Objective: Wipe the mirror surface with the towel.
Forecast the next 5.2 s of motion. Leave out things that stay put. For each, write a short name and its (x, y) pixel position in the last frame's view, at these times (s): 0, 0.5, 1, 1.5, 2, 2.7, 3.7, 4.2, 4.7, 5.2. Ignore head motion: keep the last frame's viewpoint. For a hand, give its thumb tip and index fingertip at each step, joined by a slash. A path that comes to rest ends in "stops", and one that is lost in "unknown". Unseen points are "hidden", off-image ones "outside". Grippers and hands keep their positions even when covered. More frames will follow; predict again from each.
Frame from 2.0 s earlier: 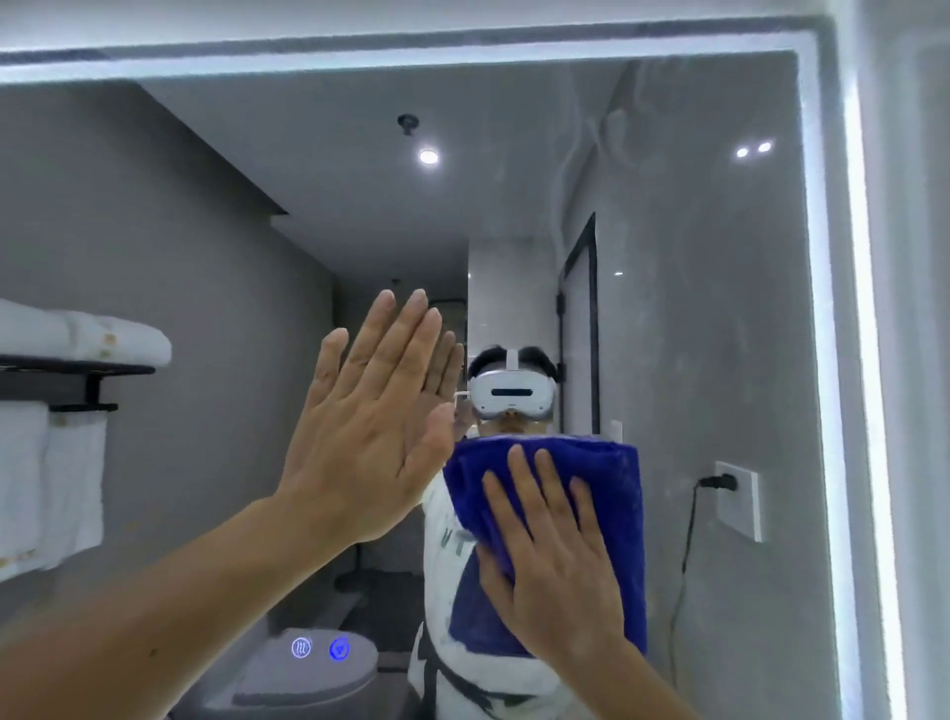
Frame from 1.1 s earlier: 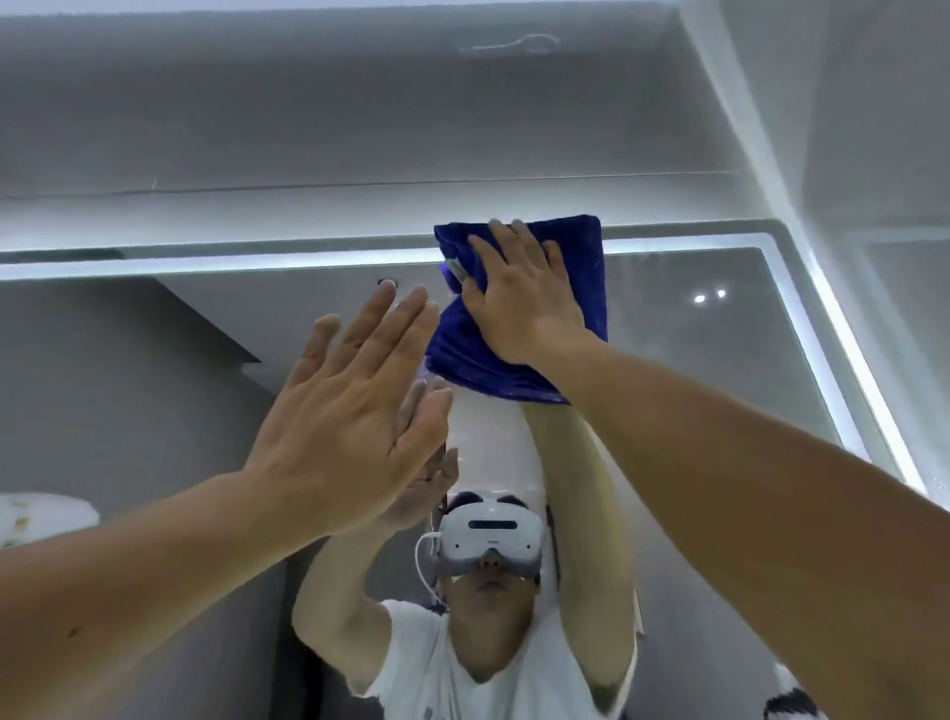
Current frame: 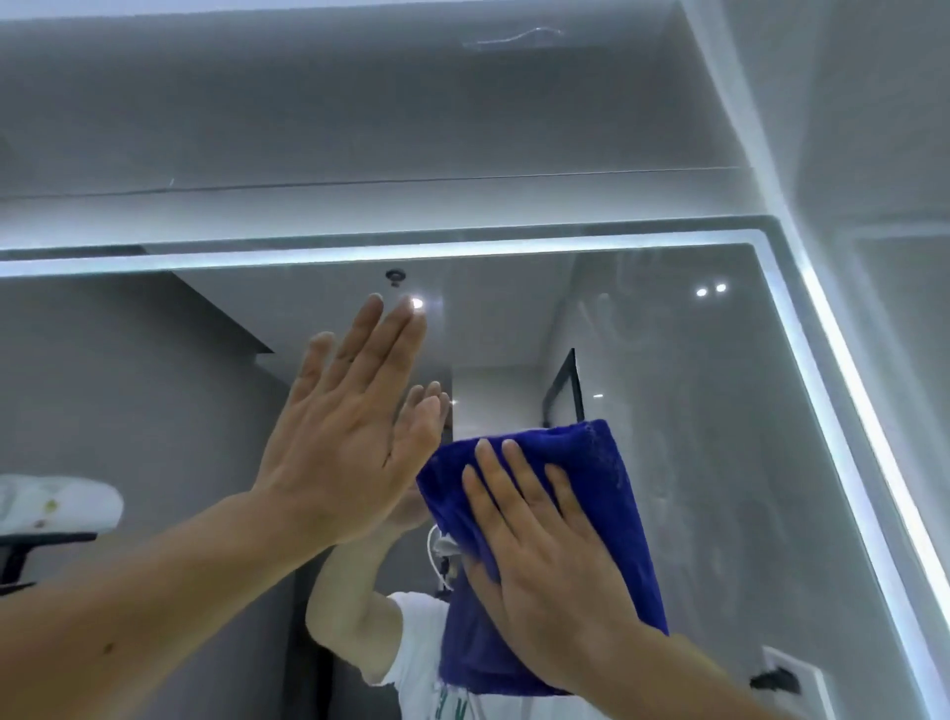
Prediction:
blue towel: (543, 546) (528, 264) (515, 424) (488, 324) (566, 294) (666, 710) outside outside (698, 639) outside
left hand: (432, 397)/(418, 307) (432, 318)/(412, 233) (408, 320)/(393, 225) (384, 330)/(369, 242) (445, 331)/(428, 246) (528, 462)/(501, 367) (476, 577)/(459, 464) (532, 607)/(508, 498) (564, 697)/(526, 575) outside/(578, 694)
right hand: (471, 555)/(476, 480) (480, 220)/(500, 190) (442, 422)/(448, 359) (425, 297)/(434, 251) (516, 255)/(533, 216) (589, 700)/(584, 598) outside (624, 711)/(609, 614) (627, 622)/(642, 543) outside

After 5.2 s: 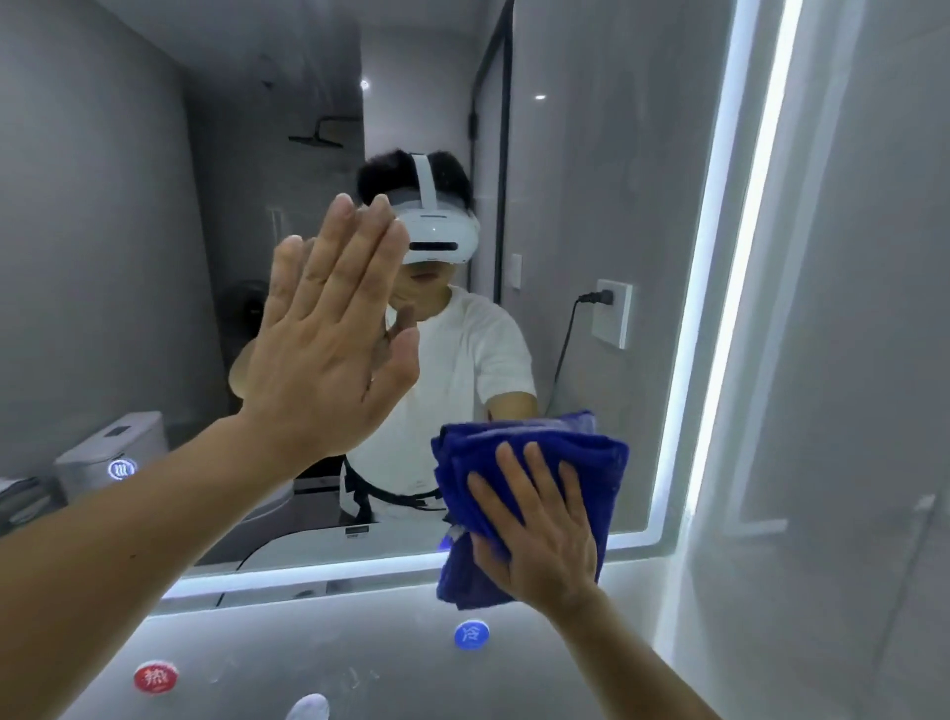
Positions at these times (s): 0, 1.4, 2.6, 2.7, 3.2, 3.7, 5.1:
blue towel: (527, 508) (572, 542) (657, 338) (662, 305) (640, 488) (639, 516) outside
left hand: (406, 320)/(386, 220) (497, 324)/(482, 227) (488, 327)/(477, 224) (483, 324)/(470, 220) (530, 382)/(522, 294) (527, 353)/(517, 261) outside
right hand: (476, 508)/(475, 459) (513, 531)/(541, 482) (616, 314)/(638, 267) (627, 272)/(648, 227) (594, 486)/(613, 438) (604, 495)/(620, 449) outside

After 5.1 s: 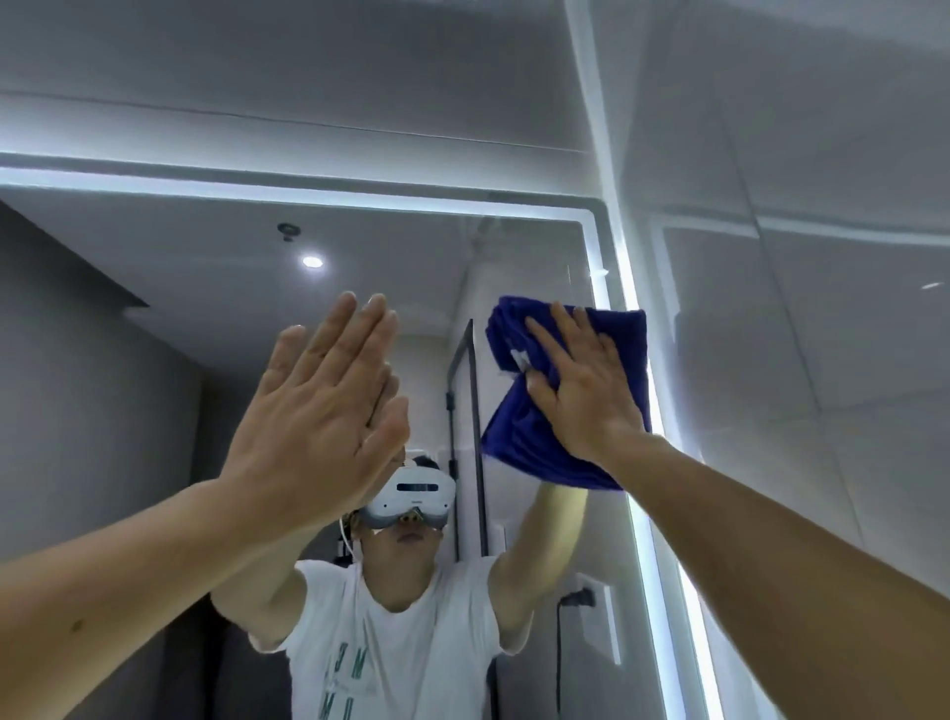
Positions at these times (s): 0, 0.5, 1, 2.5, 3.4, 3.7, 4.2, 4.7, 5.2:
blue towel: (568, 390) (499, 424) (499, 281) (538, 241) (574, 361) (591, 452) (625, 629) outside outside
left hand: (398, 394)/(386, 311) (435, 341)/(413, 245) (410, 278)/(396, 189) (424, 262)/(408, 179) (427, 361)/(410, 287) (447, 438)/(429, 365) (487, 623)/(467, 522) outside/(490, 646) outside/(420, 684)
right hand: (533, 366)/(535, 318) (442, 406)/(458, 345) (452, 245)/(464, 203) (514, 194)/(532, 164) (554, 322)/(585, 285) (566, 418)/(595, 374) (597, 601)/(627, 545) outside outside

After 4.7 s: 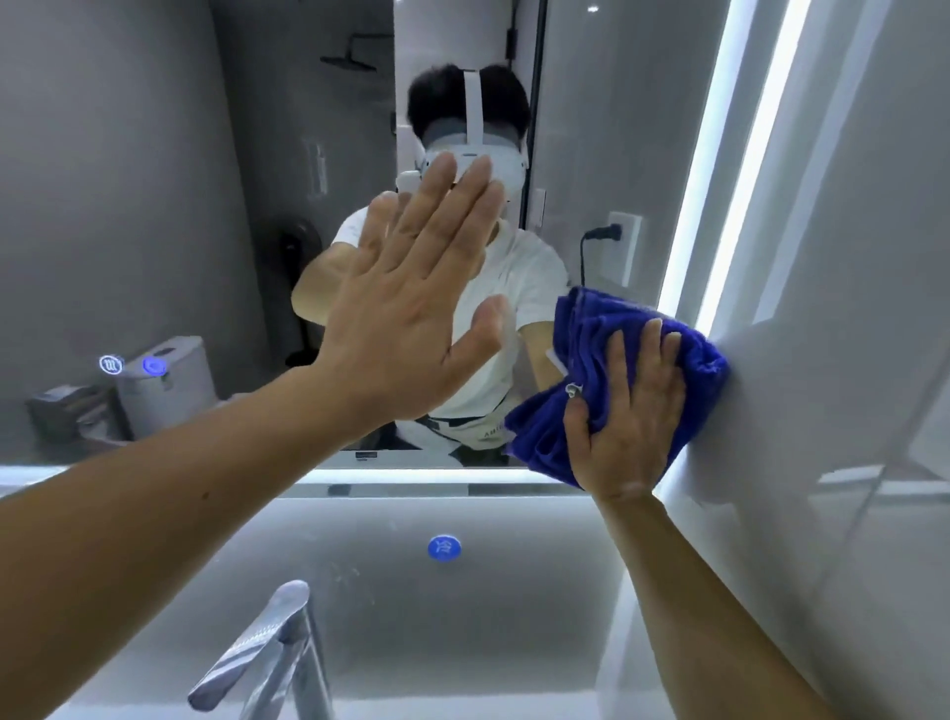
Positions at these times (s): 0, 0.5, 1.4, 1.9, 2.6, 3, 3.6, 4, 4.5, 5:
blue towel: (620, 386) (559, 433) (554, 338) (534, 62) (425, 100) outside outside outside outside outside
left hand: (493, 284)/(485, 179) (413, 313)/(410, 212) (343, 208)/(320, 84) (234, 84)/outside outside outside outside outside outside outside
right hand: (582, 380)/(623, 326) (537, 416)/(589, 388) (508, 336)/(511, 274) (459, 1)/outside (363, 132)/(321, 22) outside outside outside outside outside

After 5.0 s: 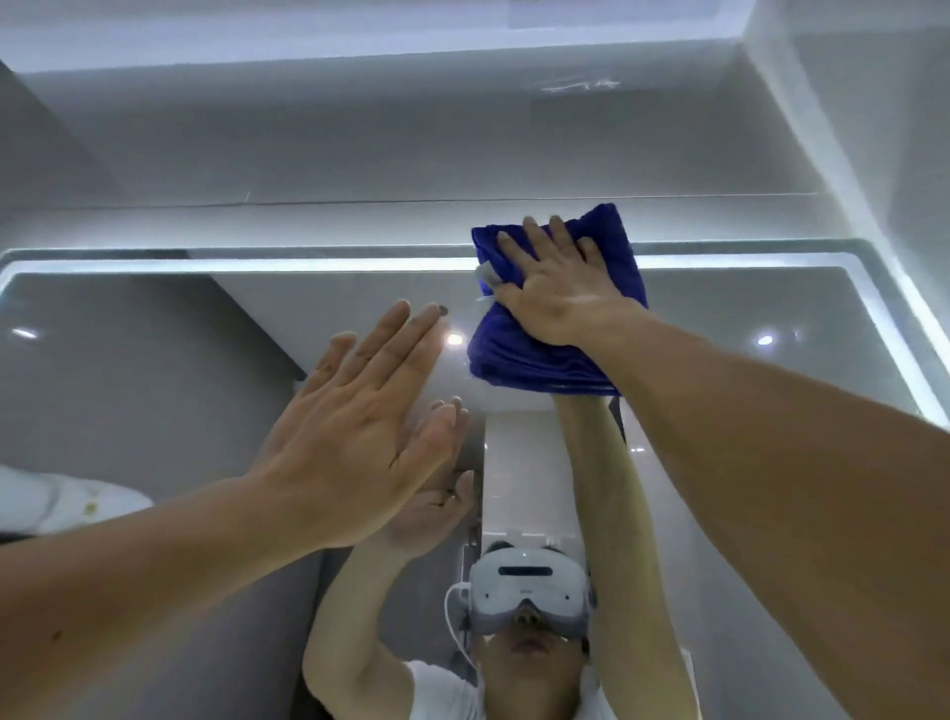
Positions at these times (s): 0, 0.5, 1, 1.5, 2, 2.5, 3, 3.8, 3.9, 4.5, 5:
blue towel: (557, 301) (460, 484) outside outside outside outside outside outside outside outside outside
left hand: (445, 406)/(441, 307) (332, 500)/(330, 401) outside/(344, 621) outside/(180, 649) outside/(5, 696) outside outside outside outside outside outside
right hand: (491, 269)/(504, 229) (374, 506)/(356, 430) outside/(363, 648) outside outside outside outside outside outside outside outside

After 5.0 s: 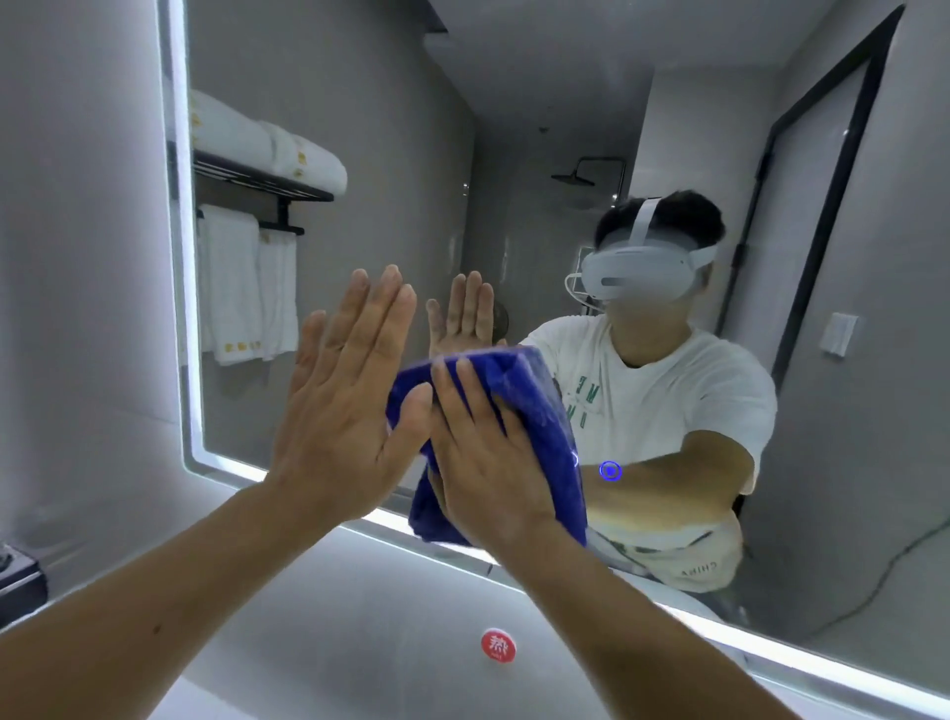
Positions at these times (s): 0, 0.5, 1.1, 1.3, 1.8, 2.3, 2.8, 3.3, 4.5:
blue towel: (490, 442) (501, 242) (681, 245) (798, 336) (565, 341) (492, 354) outside outside hidden
left hand: (428, 374)/(402, 287) (427, 316)/(399, 219) (462, 348)/(438, 252) (537, 338)/(510, 250) (462, 339)/(440, 242) (412, 347)/(391, 253) (727, 386)/(700, 278) outside/(895, 502) outside
right hand: (448, 450)/(444, 383) (453, 232)/(466, 160) (627, 248)/(636, 176) (736, 334)/(741, 268) (511, 348)/(509, 283) (454, 366)/(433, 313) (907, 494)/(909, 437) outside unknown

